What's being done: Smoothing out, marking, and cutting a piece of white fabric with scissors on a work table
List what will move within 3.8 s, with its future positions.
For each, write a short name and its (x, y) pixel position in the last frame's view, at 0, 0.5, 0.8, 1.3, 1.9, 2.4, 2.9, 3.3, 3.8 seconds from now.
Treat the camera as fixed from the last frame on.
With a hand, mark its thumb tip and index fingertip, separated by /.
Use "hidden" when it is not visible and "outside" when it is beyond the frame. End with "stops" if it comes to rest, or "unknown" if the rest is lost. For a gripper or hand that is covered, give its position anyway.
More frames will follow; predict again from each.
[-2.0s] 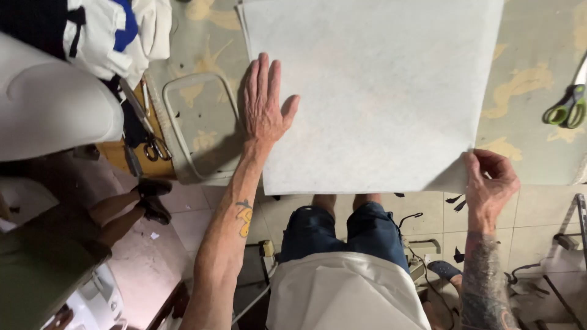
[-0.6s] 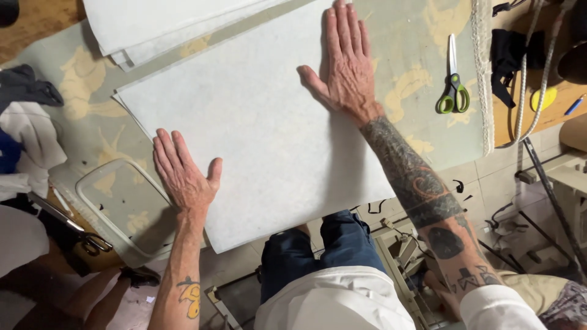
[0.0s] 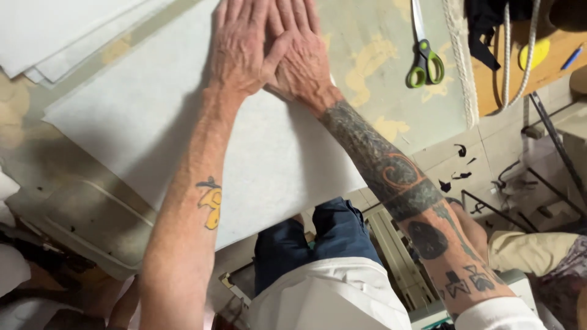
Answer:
folded white fabric sheet: (197, 115) (197, 115) (197, 115) (219, 122) (226, 116) (220, 120) (224, 119) (210, 92) (204, 97)
stack of white fabric sheets: (60, 27) (60, 27) (60, 27) (60, 27) outside outside outside stops
left hand: (292, 34)/outside (310, 51)/outside (309, 56)/outside outside outside outside outside outside outside
right hand: (246, 50)/outside (314, 152)/(331, 95) (350, 206)/(366, 163) (370, 164)/(370, 157) (370, 161)/(370, 160) (367, 164)/(368, 159) (371, 158)/(370, 158) (369, 142)/(376, 136) (452, 63)/(419, 49)

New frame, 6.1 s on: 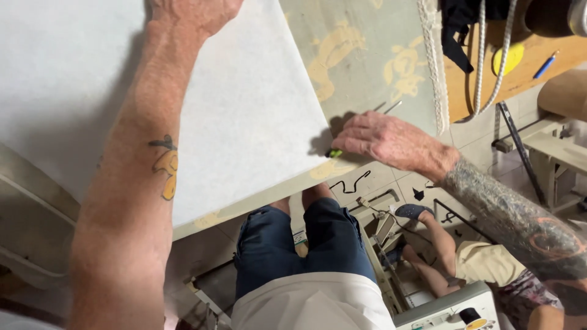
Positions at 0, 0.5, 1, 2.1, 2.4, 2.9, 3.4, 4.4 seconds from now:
folded white fabric sheet: (156, 82) (156, 82) (156, 82) (156, 82) (156, 82) (156, 82) (143, 81) (151, 87)
green-handled scissors: (362, 133) (331, 82) hidden (368, 205) (341, 227) (321, 206) (318, 198) (320, 174)
right hand: (349, 151)/(341, 148) (316, 93)/(302, 86) unknown

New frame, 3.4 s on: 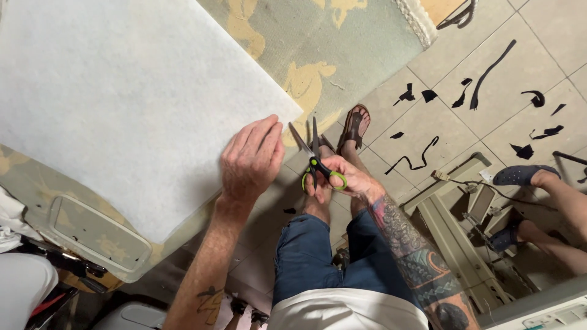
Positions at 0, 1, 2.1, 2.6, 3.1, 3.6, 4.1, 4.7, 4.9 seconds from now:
folded white fabric sheet: (128, 92) (134, 95) (142, 111) (142, 112) (142, 115) (152, 120) (163, 125) (175, 136) (180, 141)
green-handled scissors: (315, 162) (321, 137) (324, 166) (325, 167) (323, 175) (317, 174) (314, 169) (309, 165) (306, 164)
left hand: (282, 134)/(280, 122) (290, 118)/(286, 111) (299, 140)/(299, 139) (300, 142)/(300, 144) (299, 155)/(299, 154) (297, 175)/(302, 171) (297, 197)/(304, 193) (302, 230)/(309, 227) (309, 238)/(312, 236)
right hand: (334, 181)/(308, 179) (340, 155)/(322, 151) (342, 181)/(321, 189) (344, 182)/(325, 191) (341, 188)/(324, 196) (337, 187)/(320, 196) (330, 184)/(317, 192) (325, 183)/(314, 190) (323, 183)/(314, 194)

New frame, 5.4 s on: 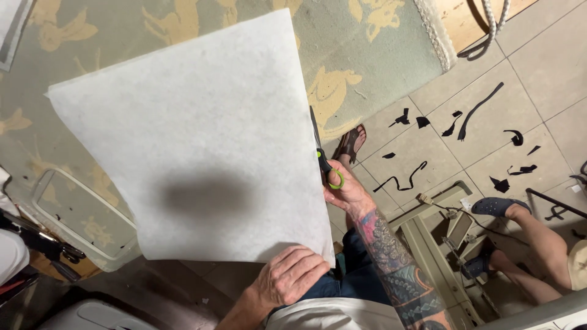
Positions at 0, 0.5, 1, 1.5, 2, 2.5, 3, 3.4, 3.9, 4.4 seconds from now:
folded white fabric sheet: (209, 151) (216, 169) (223, 180) (214, 187) (255, 152) (254, 135) outside outside outside outside
green-handled scissors: (320, 155) (317, 140) (317, 125) (282, 67) outside outside stops
left hand: (322, 267)/(327, 264) (327, 284)/(329, 284) (319, 299)/(325, 306) (318, 297)/(321, 297) (177, 227)/(145, 229) (167, 216)/(174, 210) outside outside outside outside
right hand: (333, 175)/(316, 181) (330, 158)/(317, 178) (331, 143)/(316, 155) (298, 91)/(289, 101) (382, 21)/outside (291, 132)/(304, 115) unknown

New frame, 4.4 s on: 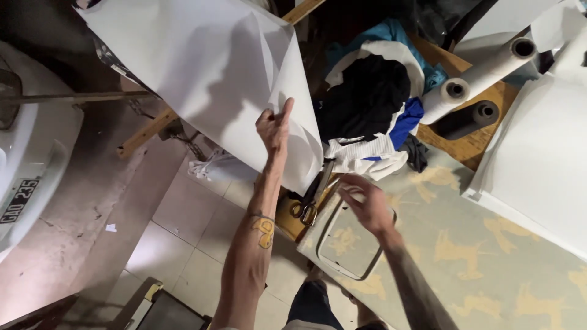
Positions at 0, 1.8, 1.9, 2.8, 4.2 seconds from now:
long white fabric sheet: (229, 87) outside outside (490, 311) (480, 301)
left hand: (292, 102)/(283, 121) (407, 286)/(391, 270) (400, 286)/(377, 263) (434, 254)/(432, 240) (379, 294)/(370, 282)

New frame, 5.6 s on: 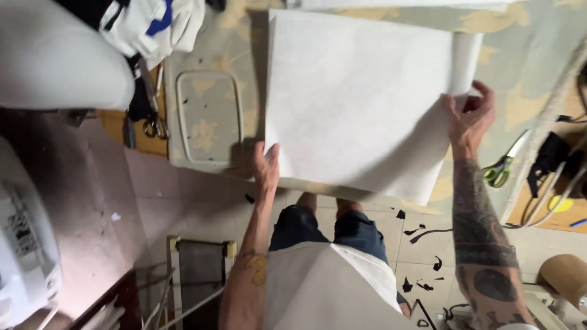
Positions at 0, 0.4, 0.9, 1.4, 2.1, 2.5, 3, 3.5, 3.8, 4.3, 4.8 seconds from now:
green-handled scissors: (504, 163) (504, 163) (504, 163) (504, 163) (504, 163) (504, 163) (504, 163) (504, 163) (505, 162) (498, 135) (471, 80)
left hand: (276, 145)/(271, 146) (274, 148)/(259, 140) (278, 123)/(269, 106) (320, 81)/(310, 48) (325, 79)/(300, 44) (405, 107)/(404, 65) (404, 109)/(407, 65) (434, 106)/(449, 61) (430, 106)/(445, 59) stops
right hand: (447, 98)/(473, 83) (438, 93)/(461, 84) (435, 90)/(434, 76) (425, 98)/(443, 74) (410, 104)/(446, 68) (404, 105)/(440, 72) (430, 77)/(465, 45) unknown

